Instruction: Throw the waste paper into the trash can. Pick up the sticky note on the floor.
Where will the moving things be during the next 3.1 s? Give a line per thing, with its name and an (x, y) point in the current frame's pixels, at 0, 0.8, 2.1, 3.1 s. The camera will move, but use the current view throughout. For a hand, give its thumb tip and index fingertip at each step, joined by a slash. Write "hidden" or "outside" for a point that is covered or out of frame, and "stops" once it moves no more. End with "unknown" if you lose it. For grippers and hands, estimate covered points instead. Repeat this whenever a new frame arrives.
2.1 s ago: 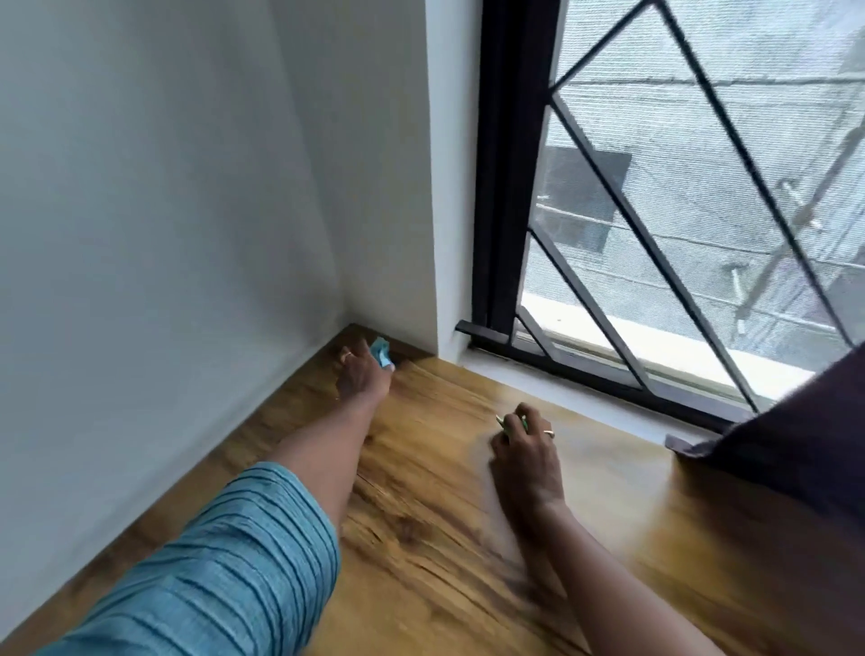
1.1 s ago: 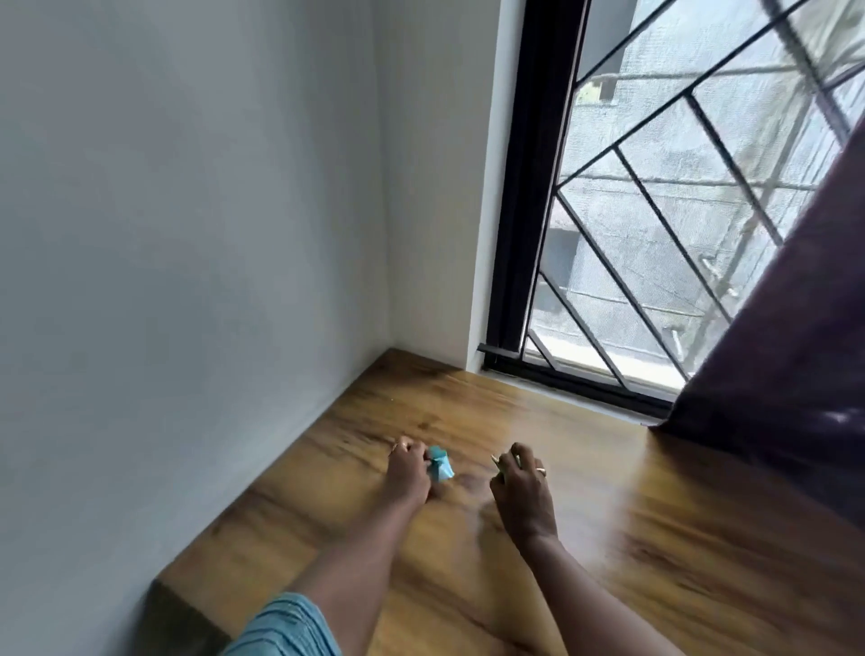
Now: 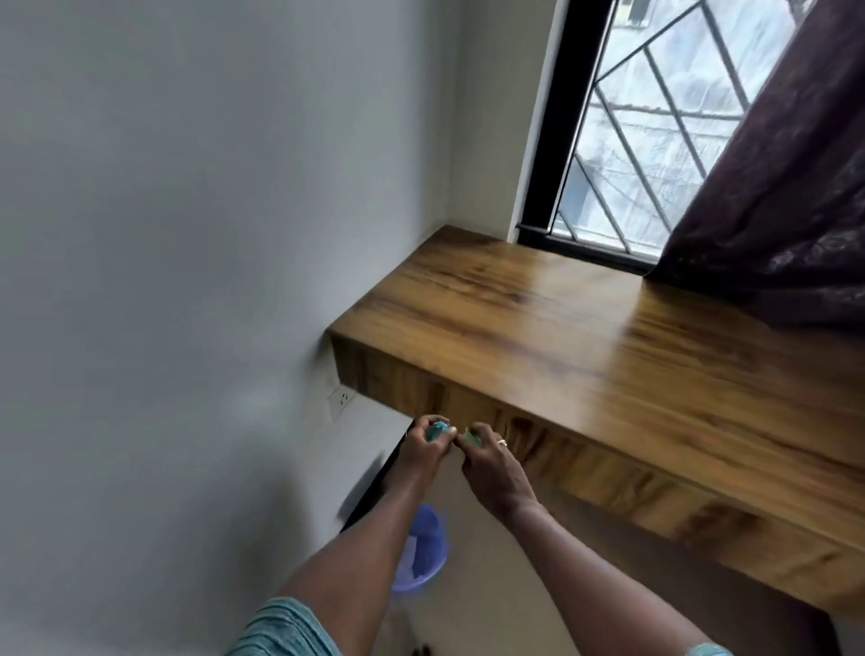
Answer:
crumpled blue paper: (437, 430) (383, 527) (381, 505) hidden
crumpled green paper: (469, 438) (415, 518) (396, 526) hidden
left hand: (451, 430)/(448, 425) (397, 525)/(391, 528) (372, 555)/(373, 545) outside
right hand: (475, 462)/(455, 437) (418, 526)/(424, 511) (400, 557)/(399, 554) outside

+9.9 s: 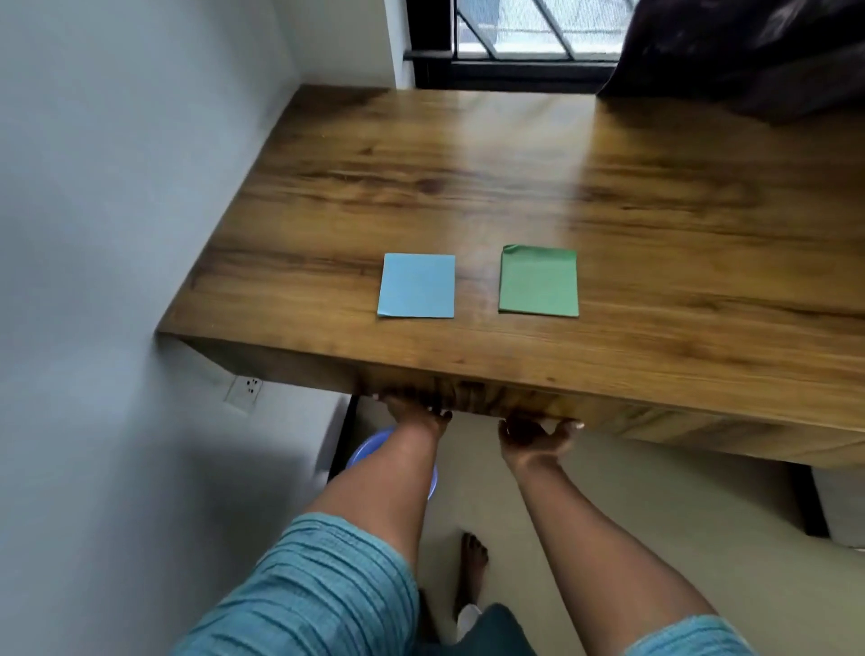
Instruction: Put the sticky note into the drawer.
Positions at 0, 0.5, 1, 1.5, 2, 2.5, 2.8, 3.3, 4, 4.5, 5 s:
light blue sticky note pad: (418, 285) (418, 285) (418, 285) (418, 285) (418, 285) (418, 285) (418, 285) (418, 285) (418, 285) (420, 292) (396, 330)
green sticky note pad: (539, 281) (539, 281) (539, 281) (539, 281) (539, 281) (539, 281) (539, 281) (539, 281) (539, 281) (533, 285) (519, 332)
wooden desk drawer: (459, 394) (456, 414) (443, 489) (439, 509) (428, 538) (424, 565) (433, 578) stops
left hand: (393, 382)/(417, 377) (357, 412)/(392, 406) (328, 469)/(263, 502) (325, 538)/(253, 539) (309, 626)/(298, 620) outside outside (306, 517)/(302, 532) (449, 292)/(367, 269) (460, 296)/(367, 264) (413, 323)/(321, 294)
right hand: (571, 416)/(524, 408) (574, 439)/(531, 419) (558, 568)/(620, 585) (497, 609)/(511, 570) outside outside outside (474, 584)/(493, 585) (533, 291)/(585, 292) (489, 293)/(570, 276) (470, 334)/(567, 319)

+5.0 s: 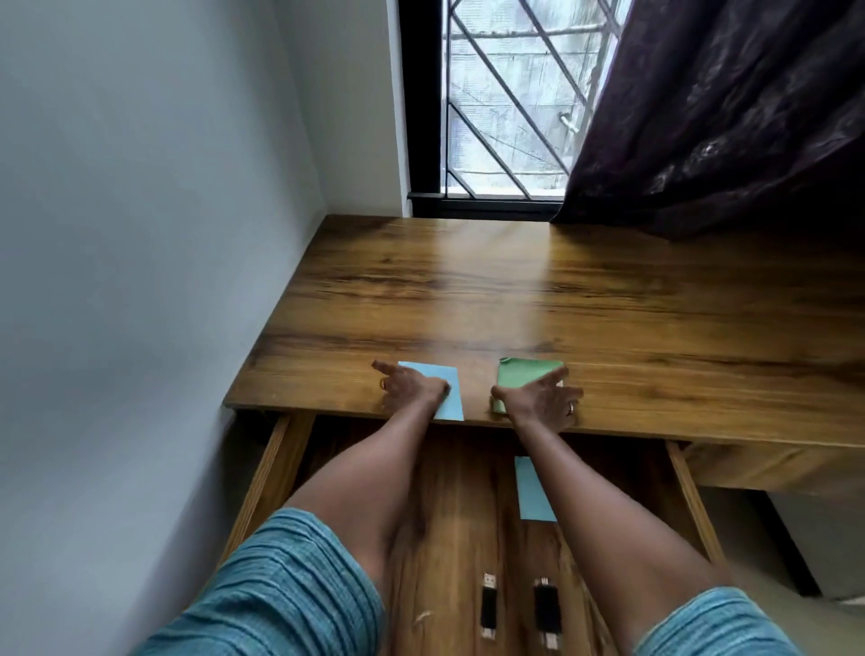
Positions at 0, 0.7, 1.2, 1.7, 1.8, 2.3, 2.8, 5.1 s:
light blue sticky note pad: (431, 391) (362, 477) (337, 539) (331, 540) (332, 541) (324, 543) (324, 543) hidden
green sticky note pad: (528, 385) (453, 461) (425, 541) (420, 543) (420, 543) (417, 549) (417, 549) hidden
wooden desk drawer: (459, 649) (459, 649) (459, 649) (459, 649) (459, 649) (459, 649) (459, 649) (466, 471)
left hand: (446, 383)/(369, 365) (341, 479)/(334, 469) (310, 534)/(303, 521) (329, 523)/(301, 500) (338, 527)/(305, 504) (339, 538)/(306, 509) (414, 637)/(425, 602) (401, 427)/(421, 455)
right hand: (492, 388)/(563, 373) (481, 477)/(489, 448) (454, 556)/(459, 534) (434, 556)/(462, 524) (430, 563)/(463, 525) (434, 577)/(429, 522) outside/(508, 653) (531, 492)/(534, 500)

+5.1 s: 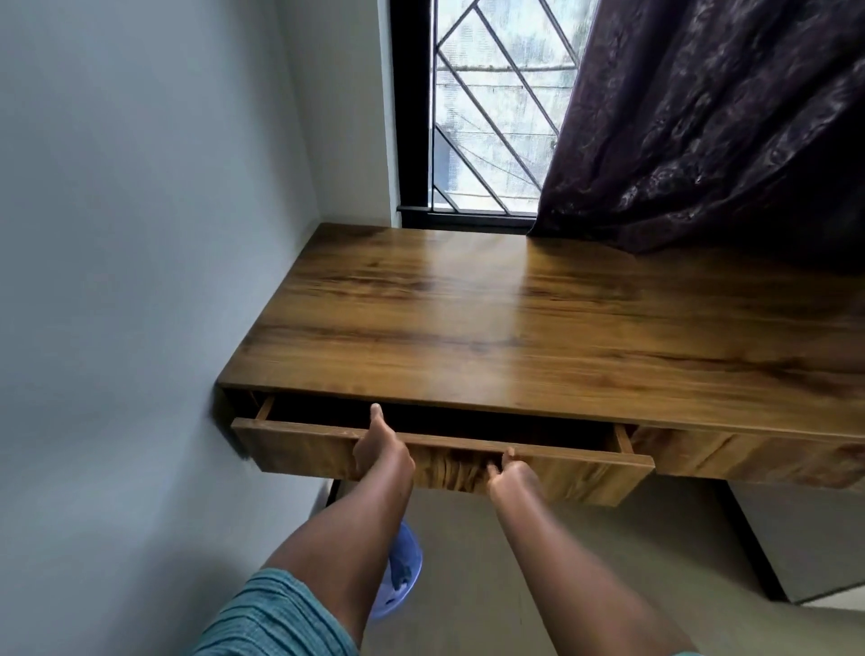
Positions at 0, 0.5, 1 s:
wooden desk drawer: (442, 463) (443, 444) (444, 427)

